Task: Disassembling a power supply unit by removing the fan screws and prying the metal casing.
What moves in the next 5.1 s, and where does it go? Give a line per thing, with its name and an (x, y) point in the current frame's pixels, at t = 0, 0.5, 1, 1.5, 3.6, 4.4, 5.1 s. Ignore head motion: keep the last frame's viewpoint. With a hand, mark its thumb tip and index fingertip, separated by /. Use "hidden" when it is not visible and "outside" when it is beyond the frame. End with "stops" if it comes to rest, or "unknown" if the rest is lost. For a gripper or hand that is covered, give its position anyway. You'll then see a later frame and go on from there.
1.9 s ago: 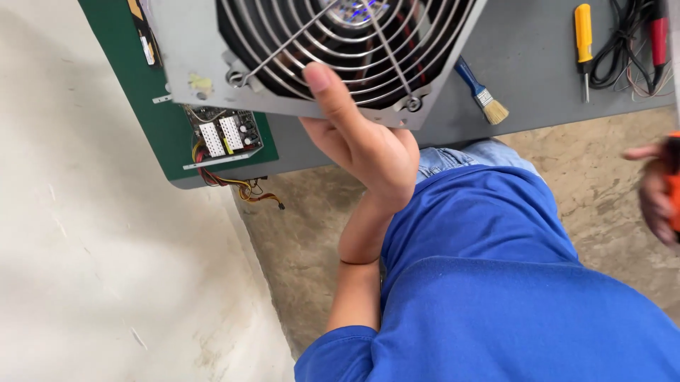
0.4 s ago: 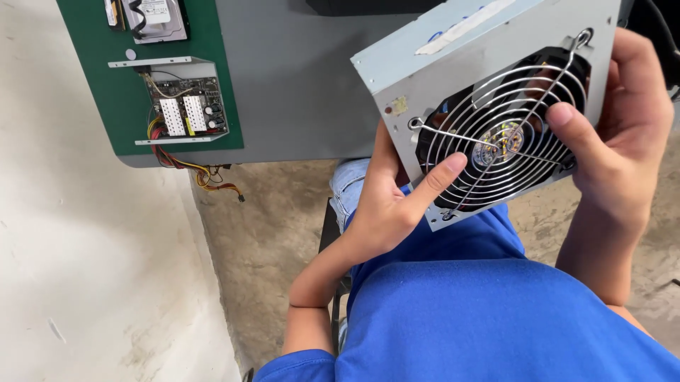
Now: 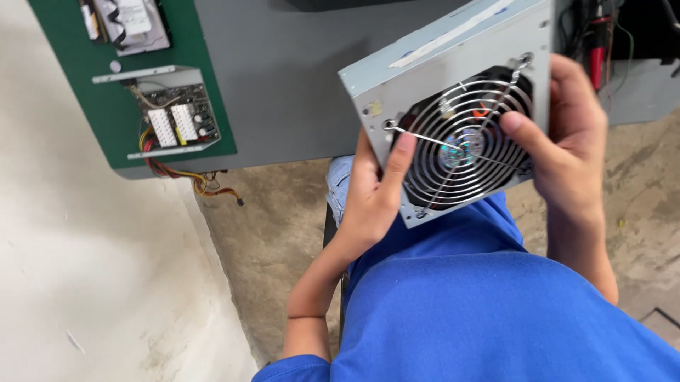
gray metal power supply cover with fan and grille: (455, 122) (467, 118) (469, 121) (464, 125) (439, 122) (438, 129) (436, 144)
left hand: (408, 139)/(401, 102) (418, 120)/(403, 95) (424, 117)/(411, 97) (414, 123)/(410, 96) (416, 110)/(388, 73) (425, 117)/(410, 113) (429, 130)/(412, 109)
right hand: (508, 114)/(529, 61) (509, 113)/(526, 73) (514, 115)/(531, 80) (503, 118)/(522, 88) unknown

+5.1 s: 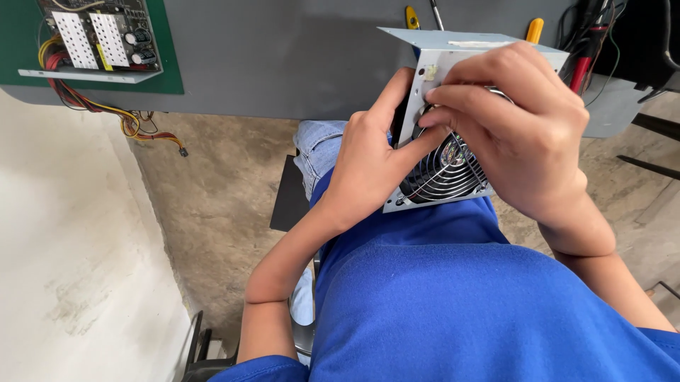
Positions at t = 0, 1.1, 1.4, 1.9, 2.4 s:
gray metal power supply cover with fan and grille: (452, 143) (464, 141) (443, 83) (442, 72) (492, 51)
long screwdriver with orange and black handle: (438, 18) (438, 18) (438, 18) (495, 86) (590, 212)
small silver screw: (427, 103) (399, 76) (391, 68) (369, 57) (430, 39)
left hand: (450, 126)/(432, 94) (429, 140)/(428, 87) (430, 88)/(386, 45) (429, 84)/(372, 28) (479, 71)/(429, 27)
right hand: (429, 89)/(435, 93) (445, 99)/(440, 113) (555, 67)/(584, 47) (491, 115)/(498, 112) (578, 245)/(636, 212)

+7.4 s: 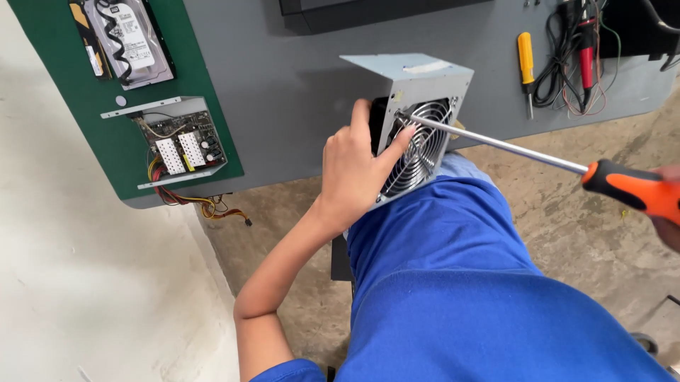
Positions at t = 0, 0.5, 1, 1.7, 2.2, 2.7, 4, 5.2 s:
gray metal power supply cover with fan and grille: (416, 127) (405, 111) (414, 129) (419, 139) (408, 106) (414, 88) (385, 110) (346, 104)
long screwdriver with orange and black handle: (563, 164) (536, 182) (547, 184) (538, 179) (529, 175) (533, 201) (538, 78) (449, 56)
small silver screw: (401, 114) (401, 120) (402, 115) (403, 119) (391, 116) (391, 123) hidden hidden
left hand: (411, 130)/(372, 115) (407, 131)/(371, 116) (411, 132)/(370, 115) (413, 135)/(375, 120) (405, 128)/(359, 110) (405, 129)/(369, 113) (375, 129)/(379, 129) (370, 154)/(369, 160)
right hand: (643, 199)/(649, 171) (630, 186)/(635, 201) (615, 187)/(612, 221) unknown

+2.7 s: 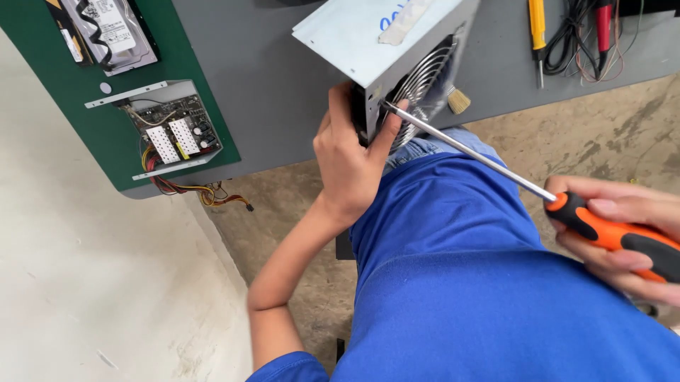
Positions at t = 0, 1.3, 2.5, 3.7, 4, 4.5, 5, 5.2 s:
gray metal power supply cover with fan and grille: (409, 64) (381, 87) (338, 82) (408, 104) (435, 132) (491, 117) (572, 119) (579, 119)
long screwdriver with orange and black handle: (544, 195) (598, 35) (641, 91) stops
small silver screw: hidden hidden hidden hidden (443, 81) (533, 81) (627, 80) (619, 81)
left hand: (400, 110)/(361, 93) (371, 108)/(375, 107) (366, 136)/(366, 141) (408, 76)/(404, 49) (450, 109)/(447, 70) (518, 122)/(496, 89) (612, 108)/(574, 73) (621, 109)/(582, 72)
right hand: (594, 204)/(564, 224) (493, 76)/(504, 63) outside (443, 51)/(453, 55) (459, 67)/(474, 67) (508, 84)/(527, 59) (640, 64)/(635, 76) (627, 61)/(634, 78)

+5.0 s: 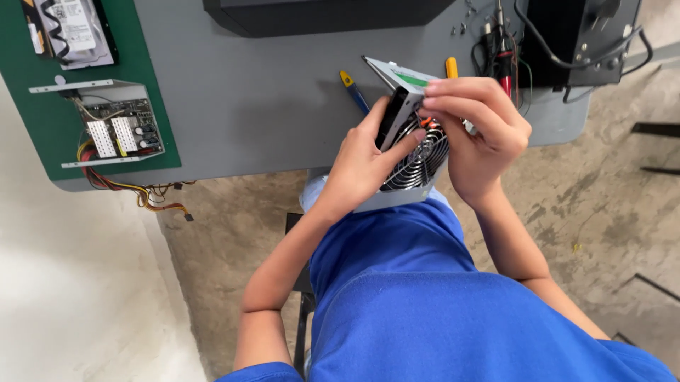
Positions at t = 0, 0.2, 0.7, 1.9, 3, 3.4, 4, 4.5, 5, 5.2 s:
gray metal power supply cover with fan and grille: (412, 143) (417, 144) (403, 129) (368, 98) (355, 105) (348, 102) (326, 99) (297, 95) (298, 90) (295, 87)
long screwdriver with orange and black handle: (426, 121) (426, 121) (426, 121) (426, 121) (426, 121) (426, 121) (426, 121) (441, 89) (371, 134) (366, 131)
small silver screw: (423, 108) (425, 111) (408, 104) (379, 82) (365, 83) (337, 71) (295, 54) (268, 61) (276, 62) (274, 59)
left hand: (424, 133)/(412, 107) (431, 134)/(418, 106) (414, 124)/(404, 95) (385, 108)/(359, 77) (362, 104)/(345, 87) (357, 99)/(341, 84) (311, 82)/(300, 64) (282, 80)/(278, 74) (286, 82)/(280, 90) (285, 80)/(278, 87)
right hand: (430, 97)/(426, 105) (431, 97)/(431, 109) (421, 85)/(413, 102) (378, 72)/(384, 76) (363, 81)/(389, 74) (350, 87)/(359, 73) (411, 107)/(433, 83) (469, 131)/(488, 115) (440, 166)/(467, 140) (438, 163)/(463, 140)

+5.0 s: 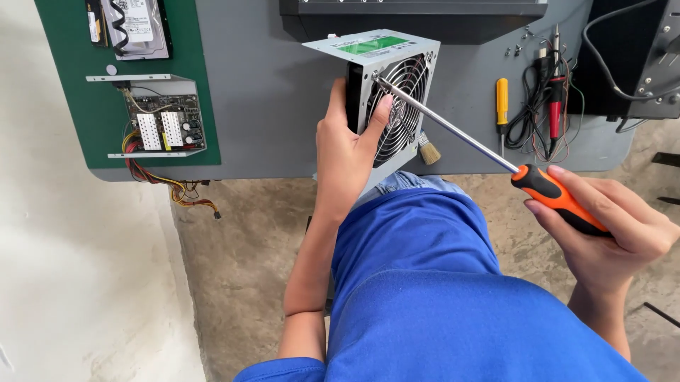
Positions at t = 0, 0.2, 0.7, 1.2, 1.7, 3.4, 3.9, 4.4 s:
gray metal power supply cover with fan and grille: (391, 106) (389, 104) (373, 85) (374, 98) (378, 104) (366, 106) (385, 138) (376, 102)
long screwdriver with orange and black handle: (505, 164) (503, 161) (548, 156) (531, 161) (531, 162) (490, 154) (507, 174) (518, 187)
small silver screw: (376, 77) (375, 74) (396, 75) (397, 89) (400, 99) (377, 91) (370, 94) (384, 89)
left hand: (388, 99)/(370, 105) (388, 97)/(369, 101) (381, 94)/(357, 67) (388, 106)/(366, 88) (392, 114)/(367, 94) (374, 113)/(349, 100) (380, 119)/(364, 98) (383, 110)/(354, 87)
right hand: (524, 193)/(562, 170) (524, 190)/(559, 170) (572, 217)/(575, 187) (550, 222)/(570, 190) (552, 202)/(575, 162) (558, 222)/(552, 183) unknown

